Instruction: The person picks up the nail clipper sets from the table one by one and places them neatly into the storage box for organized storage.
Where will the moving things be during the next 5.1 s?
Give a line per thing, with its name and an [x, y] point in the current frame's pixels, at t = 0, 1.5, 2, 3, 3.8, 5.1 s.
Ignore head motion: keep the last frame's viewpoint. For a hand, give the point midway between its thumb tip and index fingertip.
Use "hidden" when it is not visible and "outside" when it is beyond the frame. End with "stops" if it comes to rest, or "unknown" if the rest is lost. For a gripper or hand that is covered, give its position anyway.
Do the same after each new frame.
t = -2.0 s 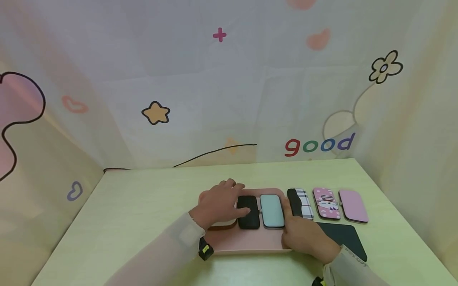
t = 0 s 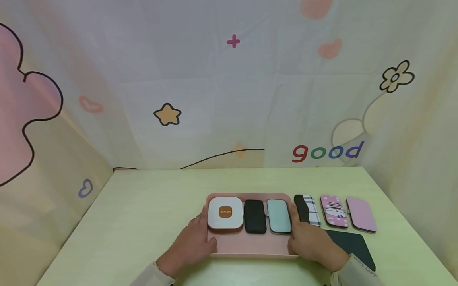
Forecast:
large dark green case: [354, 248] [354, 248] [354, 248] [340, 248] [309, 215] [242, 206]
right hand: [287, 215] [288, 210] [303, 208] [335, 247] [307, 215] [244, 206]

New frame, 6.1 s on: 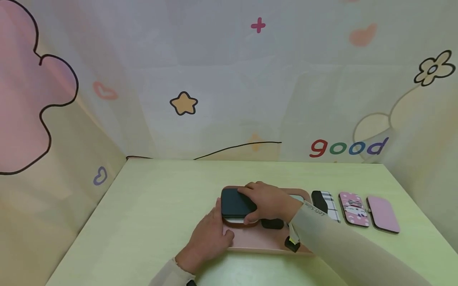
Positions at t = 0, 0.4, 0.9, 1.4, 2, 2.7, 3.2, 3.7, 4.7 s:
black and white plaid case: [326, 205] [326, 205] [326, 205] [326, 205] [326, 205] [330, 208] [330, 207] [333, 197] [298, 197]
right hand: [241, 201] [240, 201] [245, 198] [289, 183] [315, 198] [313, 206] [314, 205] [318, 195] [287, 195]

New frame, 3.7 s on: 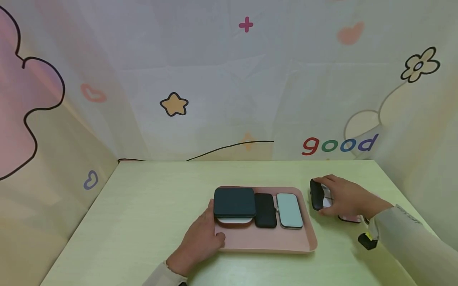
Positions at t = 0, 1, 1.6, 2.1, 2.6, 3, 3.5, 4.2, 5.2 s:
black and white plaid case: [322, 195] [288, 196] [270, 202] [266, 206] stops
pink cartoon-print case: [349, 218] [349, 218] [349, 218] [349, 218] [349, 218] [349, 218] [349, 218] [349, 218] [343, 206]
right hand: [310, 193] [280, 194] [263, 201] [259, 203] [258, 205] [258, 206] [264, 207] [296, 192] [327, 203]

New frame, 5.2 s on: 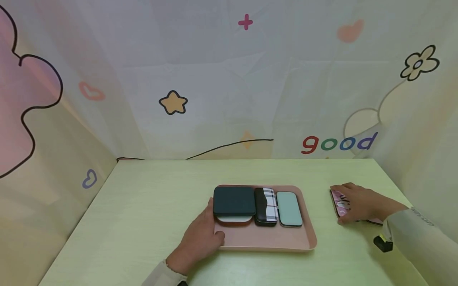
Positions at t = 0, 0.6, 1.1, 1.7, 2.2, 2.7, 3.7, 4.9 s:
pink cartoon-print case: [343, 204] [344, 204] [340, 204] [314, 195] [292, 203] [289, 206] stops
right hand: [327, 201] [326, 201] [323, 200] [299, 193] [279, 201] [275, 203] [277, 204] [321, 192]

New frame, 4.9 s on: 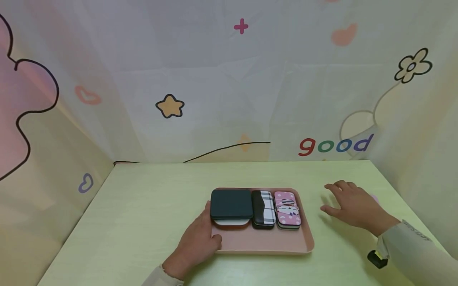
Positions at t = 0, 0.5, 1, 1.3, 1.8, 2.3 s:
plain pink case: [374, 199] [374, 199] [367, 207] [363, 206] [337, 193] hidden
right hand: [318, 195] [346, 197] [350, 197] [351, 198] [327, 192] unknown

